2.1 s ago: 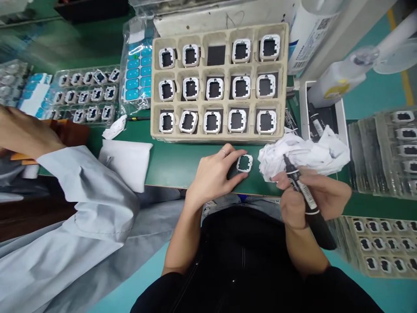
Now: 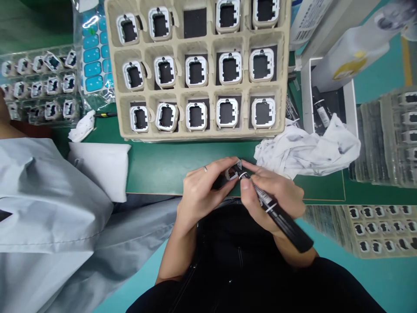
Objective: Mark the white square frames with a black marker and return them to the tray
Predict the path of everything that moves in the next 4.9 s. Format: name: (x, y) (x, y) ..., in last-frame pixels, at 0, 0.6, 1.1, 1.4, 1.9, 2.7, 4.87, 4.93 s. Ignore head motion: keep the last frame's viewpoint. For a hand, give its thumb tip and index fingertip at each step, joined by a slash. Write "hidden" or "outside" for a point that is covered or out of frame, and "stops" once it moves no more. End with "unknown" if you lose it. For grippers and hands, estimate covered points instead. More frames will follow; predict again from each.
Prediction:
black marker: (275, 211) (278, 206) (285, 206) (282, 209) (281, 206) (287, 207) (302, 221) (299, 220)
white square frame: (233, 170) (233, 171) (233, 172) (233, 172) (234, 172) (234, 173) (215, 158) (201, 115)
left hand: (237, 175)/(238, 162) (238, 178)/(236, 161) (242, 181)/(239, 162) (241, 179)/(239, 162) (241, 179)/(238, 163) (245, 184)/(238, 162) (233, 174)/(224, 130) (227, 146)/(212, 80)
right hand: (238, 178)/(243, 185) (243, 178)/(246, 186) (246, 179)/(252, 186) (246, 179)/(250, 187) (242, 178)/(248, 185) (247, 179)/(255, 187) (268, 194)/(279, 193) (267, 194)/(281, 194)

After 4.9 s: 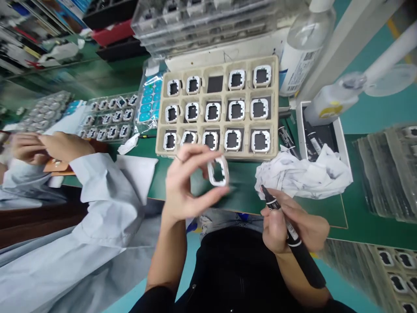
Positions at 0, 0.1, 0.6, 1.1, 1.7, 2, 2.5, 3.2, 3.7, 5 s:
black marker: (293, 237) (289, 234) (286, 240) (285, 238) (293, 234) (283, 224) (278, 223) (269, 228) (279, 222) (281, 222)
white square frame: (218, 171) (210, 143) (215, 79) stops
white square frame: (237, 80) (237, 80) (237, 80) (239, 79) (229, 159) (240, 185) stops
left hand: (231, 186)/(225, 152) (227, 164)/(218, 123) (224, 85)/(225, 67) (238, 83)/(238, 74) (241, 173)/(235, 145) (248, 196)/(244, 175) (248, 196)/(245, 179) (245, 193)/(245, 180) (245, 193)/(246, 180) (249, 195)/(243, 177)
right hand: (263, 209)/(272, 208) (262, 208)/(273, 208) (263, 209)/(274, 213) (260, 205)/(271, 211) (265, 206)/(277, 206) (252, 201)/(262, 201) (250, 196)/(254, 197) (246, 195)/(246, 201) (250, 192)/(252, 196) (254, 197)/(255, 201)

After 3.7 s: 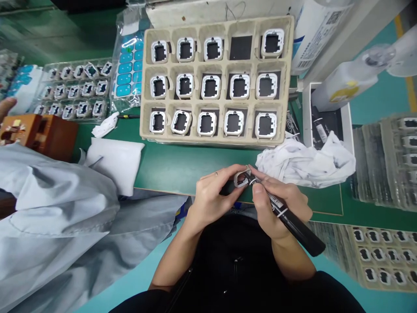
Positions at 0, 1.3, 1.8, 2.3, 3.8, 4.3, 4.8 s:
black marker: (285, 215) (290, 215) (294, 219) (292, 217) hidden (285, 210) (283, 209)
white square frame: (242, 178) (241, 175) (242, 176) (236, 124) (240, 46) stops
white square frame: (272, 43) (272, 43) (272, 43) (272, 43) (227, 109) (237, 174) (239, 175)
left hand: (245, 182)/(247, 169) (250, 185)/(244, 166) (255, 190)/(245, 166) (247, 142)/(236, 106) (243, 127)/(233, 84) (245, 181)/(243, 163) (243, 180)/(244, 166)
right hand: (252, 183)/(256, 187) (259, 188)/(260, 192) (261, 191)/(265, 197) (264, 189)/(271, 192) unknown

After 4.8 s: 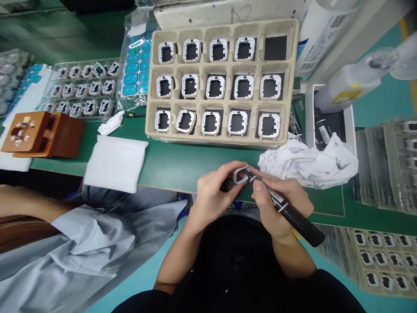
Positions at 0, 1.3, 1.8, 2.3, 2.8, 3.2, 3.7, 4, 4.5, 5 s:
left hand: (245, 179)/(247, 166) (246, 182)/(245, 168) (251, 188)/(242, 167) (249, 185)/(245, 166) (253, 188)/(245, 166) (248, 185)/(246, 167) (248, 185)/(246, 167) (246, 184)/(247, 167) (250, 189)/(245, 166) (251, 190)/(244, 168)

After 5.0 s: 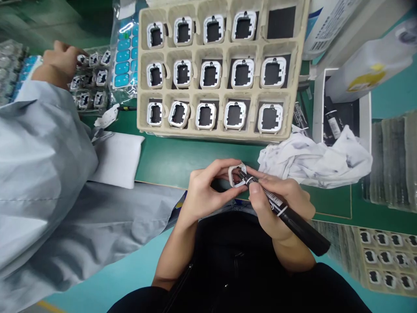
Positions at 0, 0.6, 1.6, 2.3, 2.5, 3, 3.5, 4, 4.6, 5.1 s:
black marker: (287, 214) (285, 213) (282, 219) (294, 212) (296, 212) (298, 221) (303, 232) (285, 226) (285, 225) (283, 220)
white square frame: (237, 175) (238, 176) (239, 177) (238, 177) (238, 177) (237, 176) (237, 175) outside (292, 6) (292, 6)
left hand: (249, 189)/(243, 165) (247, 187)/(243, 166) (245, 185)/(246, 168) (247, 187)/(245, 168) (249, 191)/(243, 167) (249, 192)/(243, 168) (248, 190)/(243, 165) (301, 34)/outside (200, 143)/(197, 139) (198, 135)/(184, 132)
right hand: (247, 183)/(253, 187) (248, 181)/(253, 186) (247, 184)/(252, 189) (254, 183)/(259, 192) (257, 185)/(264, 192) (257, 191)/(256, 205) (267, 200)/(270, 207) (261, 193)/(268, 202) (263, 193)/(268, 196) (260, 191)/(268, 197)

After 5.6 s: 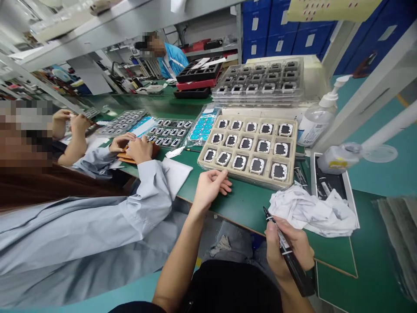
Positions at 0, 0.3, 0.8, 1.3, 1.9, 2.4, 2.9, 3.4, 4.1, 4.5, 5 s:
black marker: (287, 252) (287, 252) (287, 252) (286, 251) (285, 254) (284, 255) (284, 254) (284, 253) (288, 253) (290, 245) (286, 236)
white square frame: (251, 127) (251, 127) (251, 127) (246, 135) (238, 92) hidden hidden hidden hidden hidden hidden
white square frame: (267, 128) (267, 128) (267, 128) (264, 137) (260, 92) hidden hidden hidden hidden hidden hidden
white square frame: (285, 130) (285, 130) (285, 130) (285, 140) (288, 90) hidden hidden hidden hidden hidden hidden
beige compartment tray: (248, 146) (248, 146) (248, 146) (245, 142) (233, 114) (257, 80) (258, 79) (258, 77) (258, 77) hidden hidden
white square frame: hidden hidden hidden hidden hidden hidden hidden (211, 157) (229, 184) (255, 205) (256, 207)
left hand: (236, 166)/(227, 179) (234, 167)/(230, 175) (235, 173)/(231, 175) (236, 148)/(227, 155) (215, 138)/(207, 141) (255, 81)/(247, 96) unknown
right hand: (267, 222)/(274, 225) (267, 222)/(274, 226) (269, 222)/(274, 226) (269, 222)/(273, 227) (270, 224)/(273, 228) (271, 225)/(273, 229) (270, 224)/(272, 229) (268, 222)/(272, 225) (267, 223)/(274, 225) (267, 220)/(274, 219) (263, 212)/(267, 213)

